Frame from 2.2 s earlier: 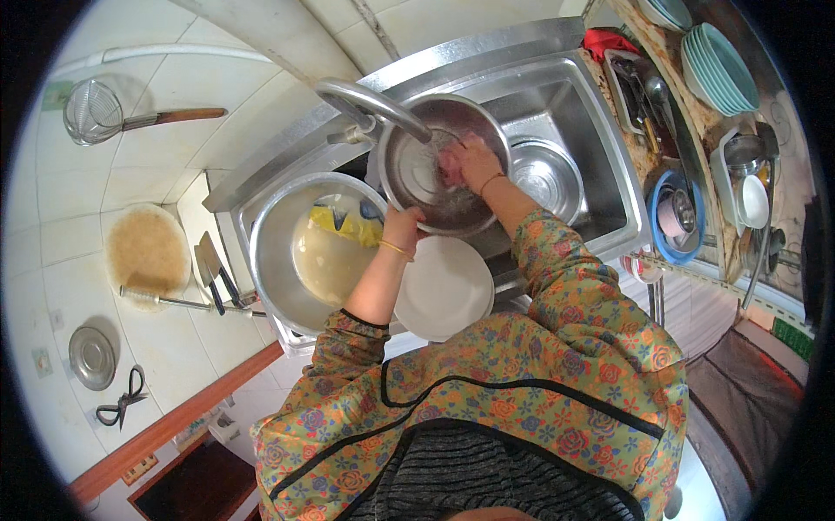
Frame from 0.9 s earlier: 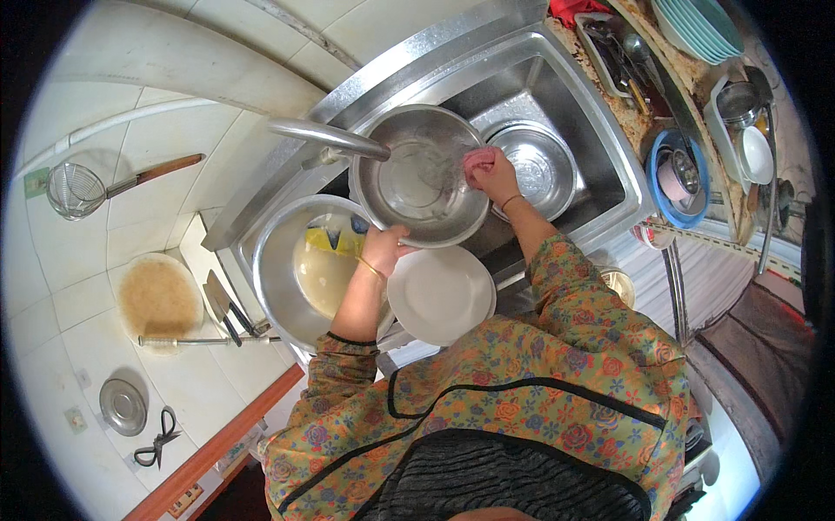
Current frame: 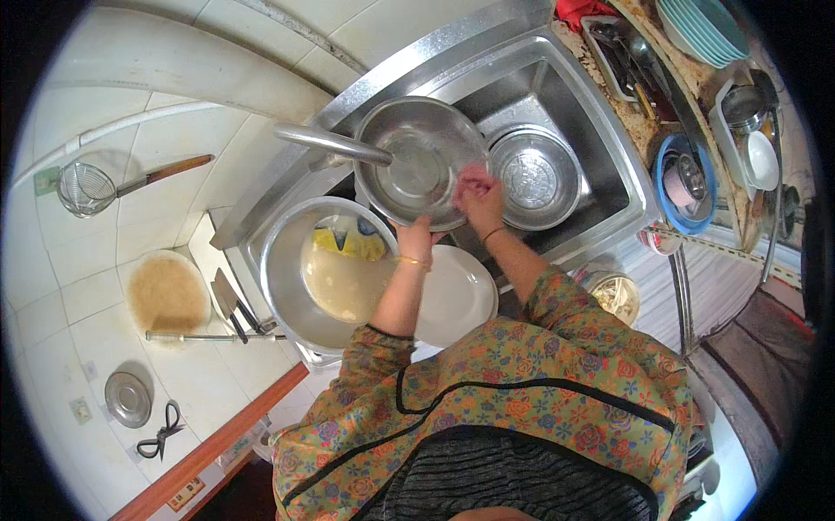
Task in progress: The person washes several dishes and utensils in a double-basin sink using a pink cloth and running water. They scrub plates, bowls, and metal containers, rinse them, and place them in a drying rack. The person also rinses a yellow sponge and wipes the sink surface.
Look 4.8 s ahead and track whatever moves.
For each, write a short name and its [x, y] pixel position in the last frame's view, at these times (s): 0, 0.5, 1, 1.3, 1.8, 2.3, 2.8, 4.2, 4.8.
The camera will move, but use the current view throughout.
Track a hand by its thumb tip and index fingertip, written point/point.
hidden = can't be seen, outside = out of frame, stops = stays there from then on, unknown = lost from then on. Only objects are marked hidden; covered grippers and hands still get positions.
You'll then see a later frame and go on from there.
deep steel bowl: [421, 164] [464, 187] [438, 180] [454, 174] [435, 176] [432, 179] [417, 167] [465, 163] [459, 172]
pink cloth: [472, 184] [399, 145] [454, 205] [407, 145] [467, 205] [438, 147] [432, 209] [500, 100] [460, 114]
left hand: [424, 220]/[405, 204] [437, 235]/[444, 231] [419, 220]/[429, 217] [428, 222]/[441, 217] [413, 227]/[429, 219] [416, 225]/[424, 220] [393, 206]/[406, 206] [439, 149]/[430, 155] [413, 177]/[429, 186]
right hand: [468, 184]/[478, 173] [420, 159]/[400, 141] [460, 222]/[454, 213] [397, 153]/[401, 146] [464, 219]/[461, 213] [433, 174]/[434, 167] [438, 207]/[435, 208] [487, 124]/[496, 110] [433, 104]/[439, 114]

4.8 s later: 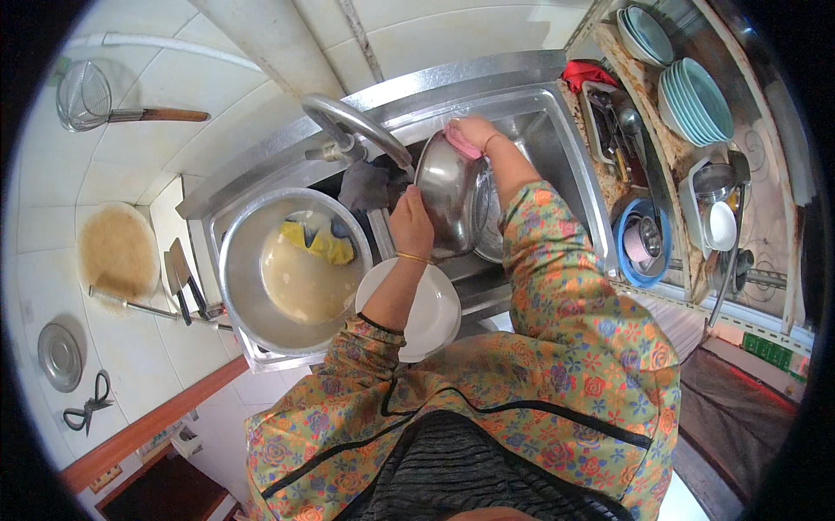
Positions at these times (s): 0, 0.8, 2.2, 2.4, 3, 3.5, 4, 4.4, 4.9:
deep steel bowl: [450, 193] [425, 189] [438, 165] [444, 179] [492, 202] [447, 241] [407, 281] [410, 289] [415, 312]
wide steel bowl: [502, 219] [502, 219] [500, 215] [501, 217] [520, 202] [545, 182] [494, 167] [467, 156] [422, 175]
pink cloth: [462, 141] [490, 165] [533, 257] [538, 253] [555, 238] [568, 240] [534, 227] [521, 212] [491, 235]
left hand: [411, 186]/[420, 199] [354, 201]/[381, 190] [401, 173]/[399, 186] [386, 177]/[395, 191] [408, 183]/[431, 181] [443, 307]/[427, 285] [418, 344]/[419, 336] [364, 287]/[348, 278] [409, 230]/[421, 225]
right hand: [441, 126]/[442, 136] [493, 152]/[484, 144] [540, 235]/[546, 237] [539, 231]/[542, 233] [543, 198]/[549, 201] [573, 208]/[580, 208] [542, 201]/[538, 204] [520, 185]/[518, 190] [493, 200]/[491, 207]

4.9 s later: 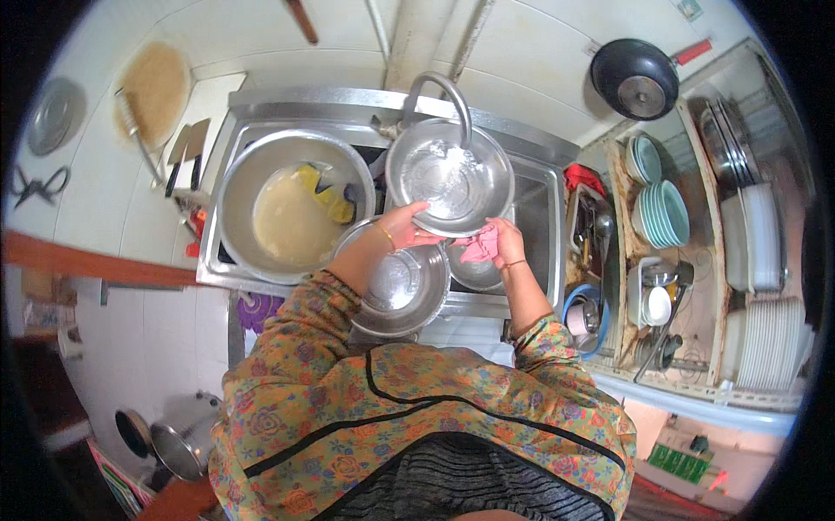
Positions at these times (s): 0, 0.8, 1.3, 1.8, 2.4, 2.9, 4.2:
wide steel bowl: [449, 177] [456, 154] [464, 174] [468, 183] [457, 193] [466, 168] [482, 187]
pink cloth: [479, 244] [438, 197] [486, 192] [500, 184] [480, 163] [474, 217] [460, 195]
left hand: [426, 205]/[430, 212] [431, 192]/[429, 183] [436, 194]/[439, 190] [439, 212]/[440, 215] [423, 201]/[429, 203] [440, 204]/[433, 185] [449, 216]/[461, 208]
right hand: [492, 217]/[488, 222] [441, 203]/[439, 200] [476, 199]/[485, 196] [503, 194]/[501, 180] [477, 172]/[484, 157] [458, 213]/[482, 223] [492, 224]/[498, 217]

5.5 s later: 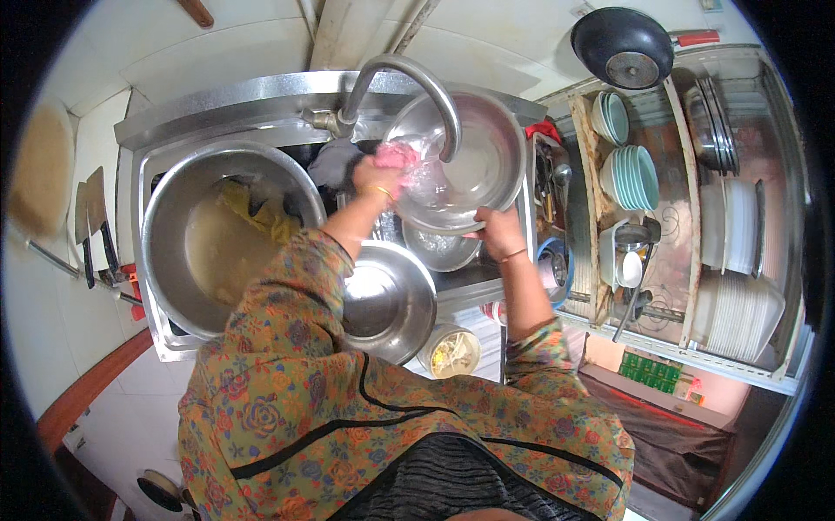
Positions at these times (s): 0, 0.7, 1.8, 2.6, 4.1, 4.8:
wide steel bowl: [454, 160] [449, 150] [411, 190] [445, 183] [438, 201] [445, 191]
pink cloth: [395, 160] [399, 182] [407, 147] [384, 181] [422, 138] [394, 177]
left hand: [400, 169]/[394, 162] [415, 188]/[407, 186] [403, 168]/[403, 151] [375, 151]/[385, 162] [417, 155]/[420, 146] [407, 138]/[422, 146]
right hand: [476, 215]/[483, 187] [461, 205]/[478, 185] [450, 233]/[445, 237] [495, 200]/[492, 154] [459, 171]/[458, 171] [504, 174]/[495, 185]

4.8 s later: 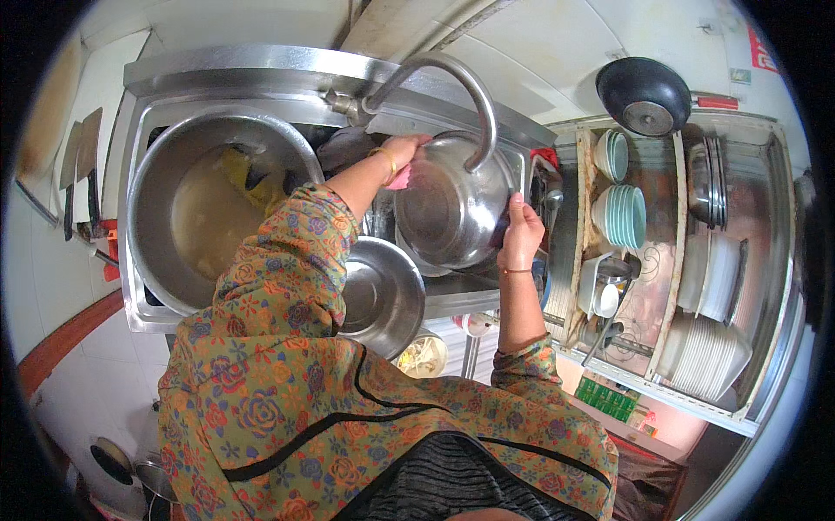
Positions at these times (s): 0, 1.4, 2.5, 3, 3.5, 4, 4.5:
deep steel bowl: [364, 297] [364, 297] [364, 297] [350, 297] [382, 226] [428, 195] [450, 196]
wide steel bowl: [453, 199] [438, 166] [432, 194] [456, 175] [532, 226] [444, 194] [452, 194]
pink cloth: [399, 175] [373, 176] [343, 200] stops
left hand: [423, 139]/[437, 150] [368, 179]/[371, 174] [401, 208]/[399, 215] [299, 280]/[285, 267] [312, 224]/[307, 206] [358, 199]/[356, 186] [336, 163]/[326, 139]
right hand: [514, 194]/[503, 202] [499, 154]/[477, 153] [469, 236]/[465, 241] [495, 215]/[513, 194] [557, 270]/[576, 257] [487, 240]/[490, 231] [488, 230]/[493, 217]

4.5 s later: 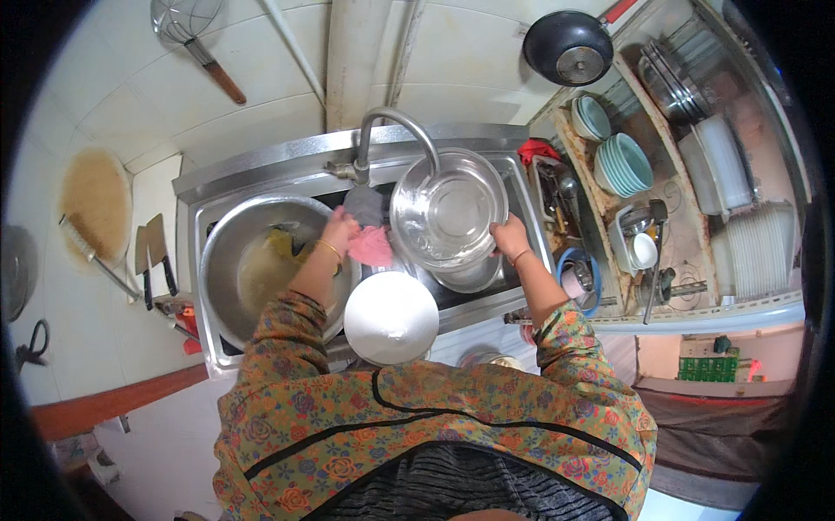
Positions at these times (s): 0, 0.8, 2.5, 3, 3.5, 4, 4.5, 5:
deep steel bowl: [449, 211] [527, 200] hidden hidden hidden hidden hidden hidden
wide steel bowl: [450, 208] [528, 199] hidden hidden hidden hidden hidden hidden
stack of white plates: [391, 318] [391, 318] [379, 326] [405, 292] [463, 263] [534, 286] [536, 286] [544, 278]
left hand: [355, 217]/[344, 204] [405, 303]/[411, 283] [349, 348]/[329, 346] [383, 294]/[367, 286] [445, 249]/[435, 232] [400, 261]/[387, 249] [316, 194]/[322, 164] [368, 258]/[362, 239]
right hand: [490, 225]/[493, 215] [571, 238]/[570, 203] [459, 268]/[451, 264] [416, 294]/[409, 294] [470, 287]/[459, 280] [546, 308]/[553, 300] [551, 309]/[560, 308] [446, 288]/[446, 289]

